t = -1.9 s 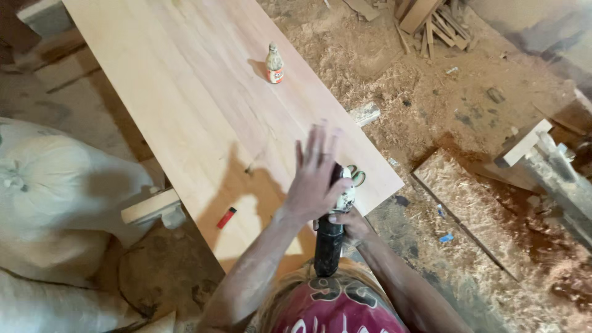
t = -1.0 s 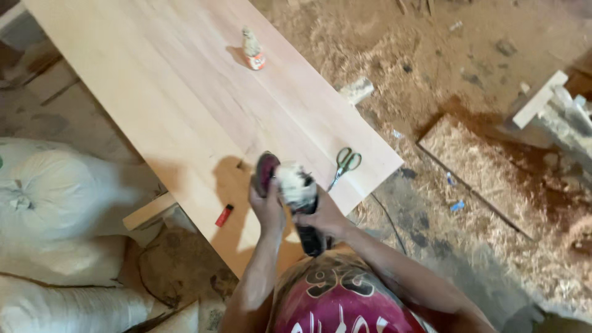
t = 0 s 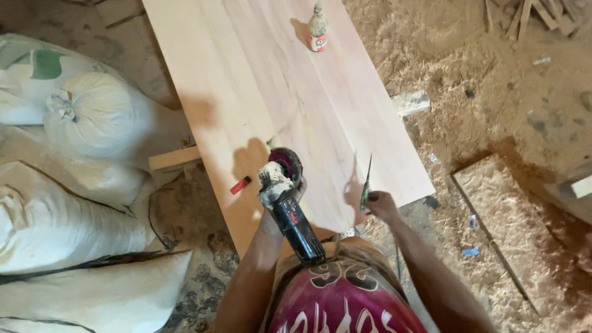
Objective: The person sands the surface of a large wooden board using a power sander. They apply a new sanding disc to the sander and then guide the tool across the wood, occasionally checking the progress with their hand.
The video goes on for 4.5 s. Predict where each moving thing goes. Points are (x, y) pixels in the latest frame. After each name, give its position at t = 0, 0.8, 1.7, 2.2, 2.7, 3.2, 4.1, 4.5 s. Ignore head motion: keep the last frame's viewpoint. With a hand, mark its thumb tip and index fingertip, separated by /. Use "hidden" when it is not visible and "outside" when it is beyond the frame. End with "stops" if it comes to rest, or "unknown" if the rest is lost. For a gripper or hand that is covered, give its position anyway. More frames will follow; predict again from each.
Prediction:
black angle grinder with sanding disc: (288, 205) (310, 203) (308, 206) (311, 204) stops
green-handled scissors: (366, 185) (331, 189) (332, 193) (333, 191) stops
left hand: (271, 174)/(281, 166) (304, 165)/(316, 163) (302, 169)/(314, 168) (303, 168)/(315, 168) (306, 167)/(318, 169) stops
right hand: (363, 205)/(366, 205) (320, 194)/(337, 199) (319, 194)/(337, 202) (322, 192)/(338, 201) (322, 191)/(343, 199) (326, 195)/(341, 200) (324, 193)/(345, 196) (321, 193)/(343, 189)

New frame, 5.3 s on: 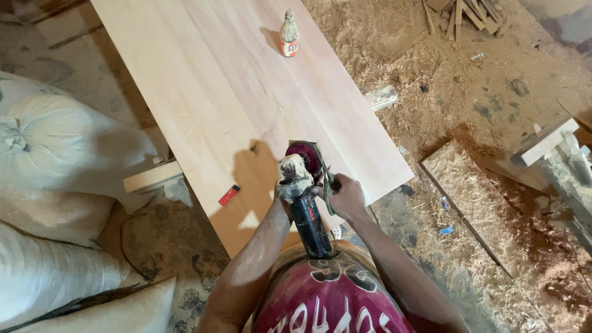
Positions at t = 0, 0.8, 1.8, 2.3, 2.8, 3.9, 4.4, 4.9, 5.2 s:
green-handled scissors: (327, 180) (327, 180) (328, 177) (329, 180) (347, 170) (329, 178) stops
right hand: (314, 192)/(332, 196) (315, 193)/(332, 197) (317, 189)/(336, 194) (320, 191)/(331, 195) (339, 169)/(338, 183) (320, 189)/(335, 191) (317, 194)/(337, 192) (318, 191)/(337, 191) (319, 193)/(339, 185)

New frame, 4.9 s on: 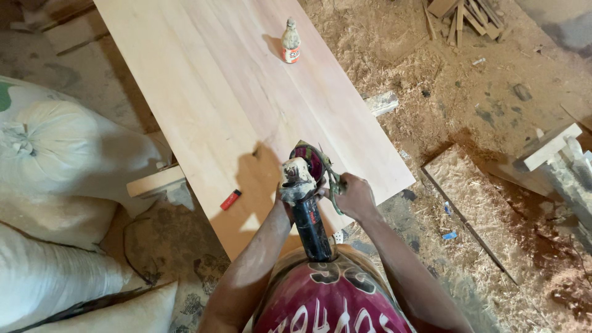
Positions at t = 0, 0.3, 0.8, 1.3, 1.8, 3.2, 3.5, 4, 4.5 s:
right hand: (320, 193)/(338, 194) (320, 196)/(340, 187) (321, 195)/(339, 194) (320, 196)/(340, 193) (323, 193)/(339, 200) (318, 193)/(336, 182) (319, 192)/(338, 193) (321, 195)/(338, 187) (324, 193)/(344, 198)

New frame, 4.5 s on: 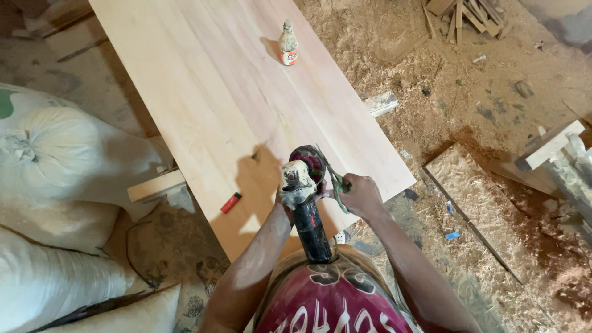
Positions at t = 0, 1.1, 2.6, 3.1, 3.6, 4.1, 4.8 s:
right hand: (324, 193)/(344, 197) (322, 193)/(344, 190) (322, 195)/(344, 194) (320, 196)/(343, 195) (319, 197)/(343, 196) (318, 198)/(341, 198) (311, 194)/(337, 183)

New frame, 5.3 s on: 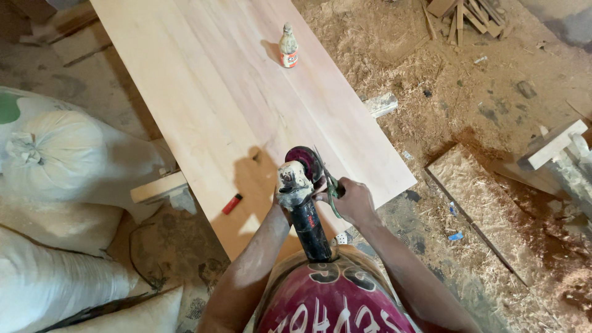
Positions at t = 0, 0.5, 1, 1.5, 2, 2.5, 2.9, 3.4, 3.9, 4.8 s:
black angle grinder with sanding disc: (302, 204) (300, 206) (282, 213) (285, 204) (281, 212) (282, 207) (286, 201) (277, 212) (288, 183) (281, 180)
green-handled scissors: (329, 182) (342, 173) (334, 175) (334, 174) (334, 174) (334, 174) (334, 174) (334, 174) (334, 174) (303, 170)
red lighter: (232, 203) (232, 203) (232, 203) (232, 203) (232, 203) (232, 203) (232, 203) (232, 203) (232, 203) (245, 198)
thin strip of sandpaper: hidden (318, 195) (318, 195) (300, 180) (308, 187) (314, 210) hidden hidden hidden hidden
left hand: (291, 167)/(307, 164) (288, 172)/(304, 167) (265, 185)/(276, 177) (269, 184)/(283, 179) (255, 199)/(275, 192) (256, 191)/(277, 191) (261, 181)/(275, 180) (252, 195)/(268, 192) (277, 176)/(291, 179) (259, 197)/(255, 204)
right hand: (316, 199)/(339, 197) (328, 180)/(334, 190) (334, 190)/(340, 183) (294, 164)/(291, 167) (310, 196)/(311, 185) (322, 208)/(318, 204) (369, 223)/(373, 224) (345, 227)/(341, 228) (296, 209)/(301, 195) (295, 184)/(299, 165)

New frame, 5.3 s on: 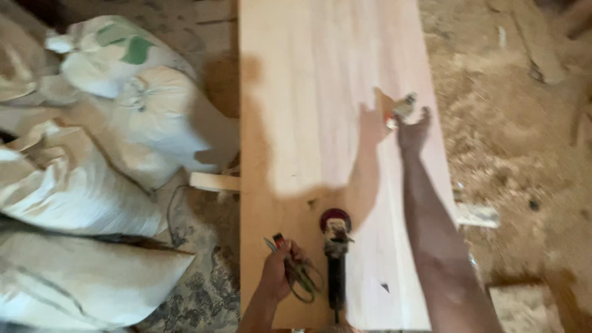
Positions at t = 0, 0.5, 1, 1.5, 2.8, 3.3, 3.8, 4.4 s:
green-handled scissors: (296, 271) (275, 281) (193, 269) (138, 260) outside hidden hidden hidden
small glue bottle with orange label: (401, 111) (408, 152) (221, 195) (69, 239) outside outside hidden hidden
red lighter: (279, 241) (243, 258) (150, 256) hidden outside outside hidden hidden
left hand: (287, 242)/(292, 249) (255, 253)/(261, 263) (173, 256)/(176, 265) (99, 257)/(111, 254) outside outside (35, 247)/(42, 233) (140, 273)/(158, 261)
right hand: (394, 112)/(425, 106) (395, 102)/(400, 101) (210, 190)/(215, 183) (52, 237)/(51, 230) outside outside/(0, 247) (116, 260)/(130, 267) outside

